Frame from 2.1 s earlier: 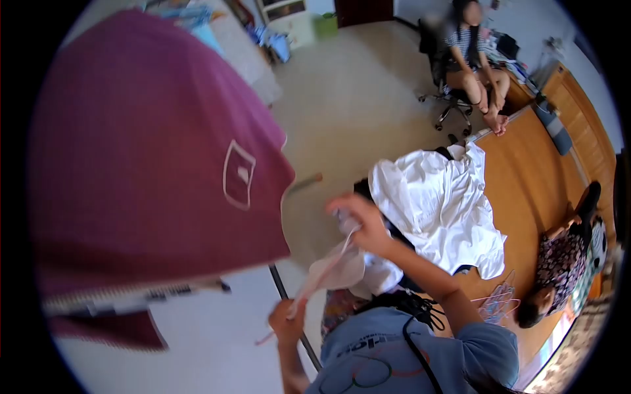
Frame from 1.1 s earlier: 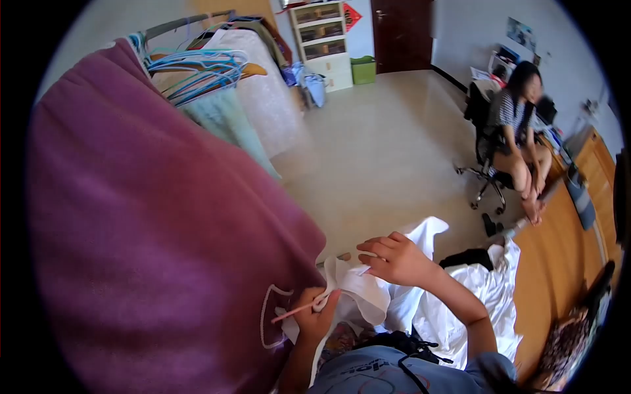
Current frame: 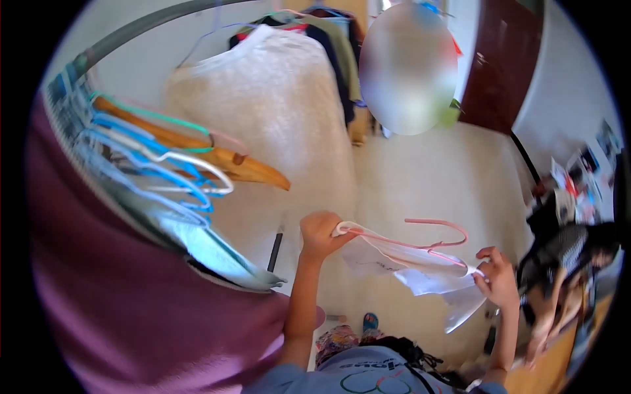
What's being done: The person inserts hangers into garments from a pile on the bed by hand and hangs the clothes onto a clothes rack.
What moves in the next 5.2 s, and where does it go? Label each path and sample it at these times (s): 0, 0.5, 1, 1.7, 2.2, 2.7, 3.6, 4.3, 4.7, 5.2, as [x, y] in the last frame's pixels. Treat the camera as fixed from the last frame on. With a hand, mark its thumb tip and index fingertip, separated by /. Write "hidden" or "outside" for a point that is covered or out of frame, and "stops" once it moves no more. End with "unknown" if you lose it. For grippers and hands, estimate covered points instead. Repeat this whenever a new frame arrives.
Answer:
white T-shirt with black lettering: [424, 276] [343, 169] [215, 106] [295, 125] hidden hidden hidden hidden hidden hidden
pink hanger: [419, 247] [294, 80] [170, 25] hidden hidden hidden hidden hidden hidden hidden
left hand: [357, 227]/[335, 227] [253, 110]/[238, 105] [257, 123]/[236, 106] [310, 176]/[304, 172] [386, 275]/[386, 276] [449, 391]/[449, 390] outside outside outside outside
right hand: [473, 277]/[484, 275] [387, 114]/[397, 115] [226, 33]/[241, 33] [302, 66]/[307, 63] outside outside [283, 393]/[282, 392] outside outside unknown

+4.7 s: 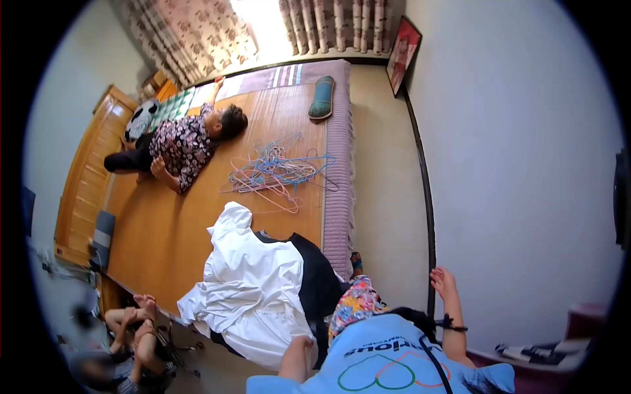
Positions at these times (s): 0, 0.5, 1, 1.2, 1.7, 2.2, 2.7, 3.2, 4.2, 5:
white short-sleeved blouse: [251, 291] [246, 281] [239, 261] [242, 254] [246, 270] [244, 277] [244, 280] stops
blue hanger: [286, 167] [286, 167] [286, 167] [286, 167] [285, 147] [268, 122] [249, 103] [217, 73] [221, 38] [226, 52]
pink hanger: hidden hidden hidden hidden hidden hidden [240, 140] [203, 146] [232, 124] [217, 116]
left hand: [314, 340]/[312, 340] [317, 255]/[314, 264] [351, 232]/[350, 245] [340, 222]/[339, 231] [347, 247]/[346, 254] [330, 252]/[330, 259] [318, 252]/[317, 259] [229, 149]/[201, 159] [246, 132]/[223, 137] [259, 132]/[252, 133]
right hand: [440, 267]/[436, 267] [343, 179]/[344, 174] [316, 165]/[304, 161] [315, 161]/[304, 158] [319, 138]/[303, 136] [295, 129]/[288, 114] [286, 114]/[273, 98] [259, 91]/[248, 68] [260, 71]/[256, 38] [280, 76]/[269, 52]

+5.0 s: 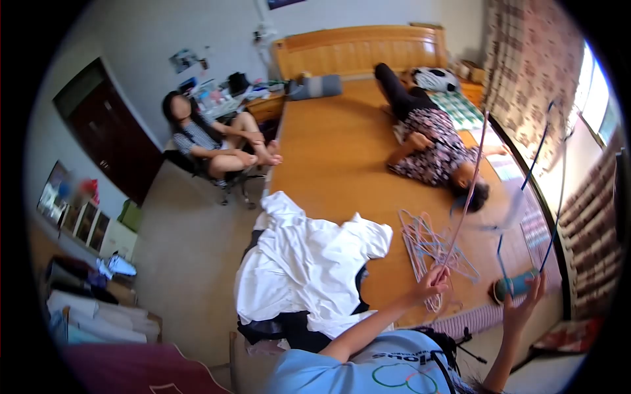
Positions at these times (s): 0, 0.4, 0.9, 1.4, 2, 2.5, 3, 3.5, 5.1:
white short-sleeved blouse: [306, 271] [306, 271] [306, 271] [309, 274] [308, 270] [315, 266] [308, 275] [314, 285] [321, 281]
blue hanger: [532, 207] [506, 264] [506, 285] [467, 266] [425, 276] [448, 268] [419, 261] [395, 294] [417, 284]
pink hanger: [465, 207] [442, 214] [452, 275] stops
left hand: [446, 289]/[447, 276] [439, 253]/[422, 243] [390, 317]/[379, 298] [352, 332]/[335, 327] [336, 320]/[333, 322] [327, 315]/[327, 317] [282, 315]/[279, 302] [318, 341]/[312, 331] [337, 328]/[333, 326]
right hand: [513, 290]/[537, 275] [497, 316]/[520, 305] [499, 323]/[521, 314] [476, 316]/[495, 289] [445, 321]/[462, 293] [454, 314]/[473, 289] [437, 303]/[447, 274] [423, 321]/[423, 294] [446, 309]/[445, 286]

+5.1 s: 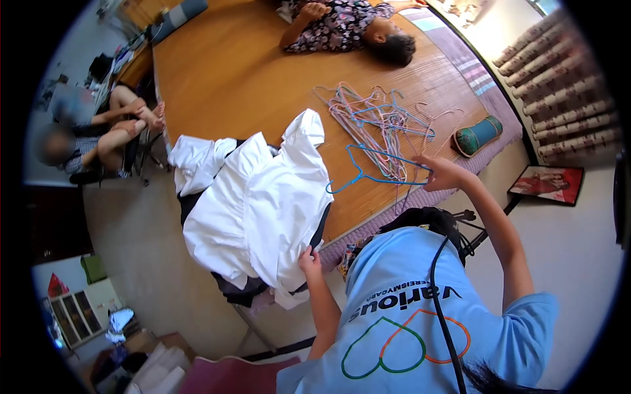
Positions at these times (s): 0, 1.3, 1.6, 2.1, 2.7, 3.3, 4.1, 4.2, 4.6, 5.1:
white short-sleeved blouse: [266, 207] [240, 229] [242, 232] [244, 234] [240, 246] [241, 244] [225, 287] [221, 290] [151, 303] [298, 135]
blue hanger: [380, 170] [321, 237] [308, 231] [325, 276] [319, 282] [312, 295] [305, 292] [281, 271] [374, 136] [371, 102]
left hand: [312, 248]/[307, 247] [254, 292]/[247, 287] [255, 292]/[253, 292] [255, 289]/[250, 287] [254, 303]/[252, 301] [257, 303]/[253, 302] [245, 326]/[241, 328] [221, 319]/[217, 320] [64, 227]/[42, 211] [183, 88]/[182, 69]
right hand: [428, 188]/[413, 160] [396, 213]/[359, 197] [389, 224]/[348, 201] [403, 243]/[363, 234] [395, 253]/[354, 243] [378, 259]/[336, 252] [392, 273]/[346, 250] [399, 273]/[357, 245] [464, 252]/[462, 176] [450, 217]/[451, 154]

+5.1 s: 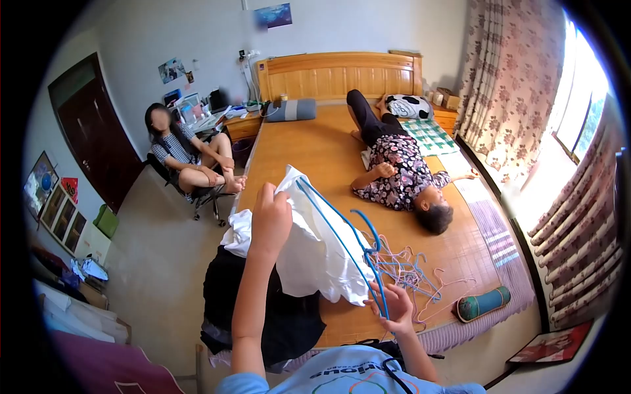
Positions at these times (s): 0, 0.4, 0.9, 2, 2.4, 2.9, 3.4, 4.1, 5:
white short-sleeved blouse: [315, 246] [292, 252] [256, 278] [258, 315] [265, 303] [265, 314] [240, 292] [248, 282] [230, 315]
blue hanger: [355, 246] [318, 252] [298, 264] [331, 297] [333, 281] [307, 288] [278, 215] [247, 211] [225, 337]
left hand: [283, 202]/[286, 194] [242, 201]/[245, 187] [207, 224]/[215, 207] [298, 297]/[311, 289] [304, 272]/[296, 255] [306, 296]/[288, 277] [291, 211]/[259, 208] [228, 195]/[215, 202] [234, 343]/[224, 345]
right hand: [379, 322]/[389, 285] [357, 328]/[359, 292] [376, 320]/[364, 272] [372, 342]/[362, 292] [369, 337]/[356, 281] [355, 337]/[339, 290] [321, 332]/[308, 306] [301, 298]/[303, 280] [259, 317]/[267, 308]

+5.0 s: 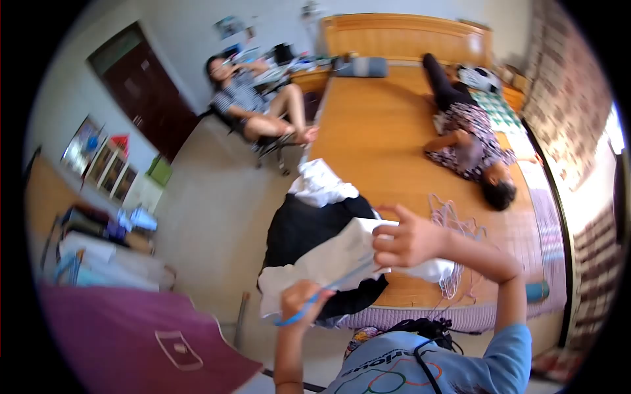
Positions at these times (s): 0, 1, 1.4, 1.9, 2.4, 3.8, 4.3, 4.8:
white short-sleeved blouse: [340, 261] [164, 335] [146, 265] [134, 235] [121, 195] [76, 247] [86, 252] [95, 250]
blue hanger: [330, 286] [148, 338] [133, 263] [129, 218] [115, 184] [52, 235] [54, 243] hidden
left hand: [335, 292]/[320, 295] [162, 364]/[156, 360] [132, 295]/[132, 294] [118, 238]/[116, 237] [110, 199]/[105, 199] [94, 260]/[93, 266] [107, 261]/[111, 263] [123, 246]/[127, 253]
right hand: [378, 262]/[391, 253] [140, 313]/[131, 307] [145, 233]/[141, 232] [150, 205]/[145, 207] [123, 179]/[125, 176] [58, 233]/[61, 238] [60, 242]/[62, 247] [68, 262]/[69, 268]

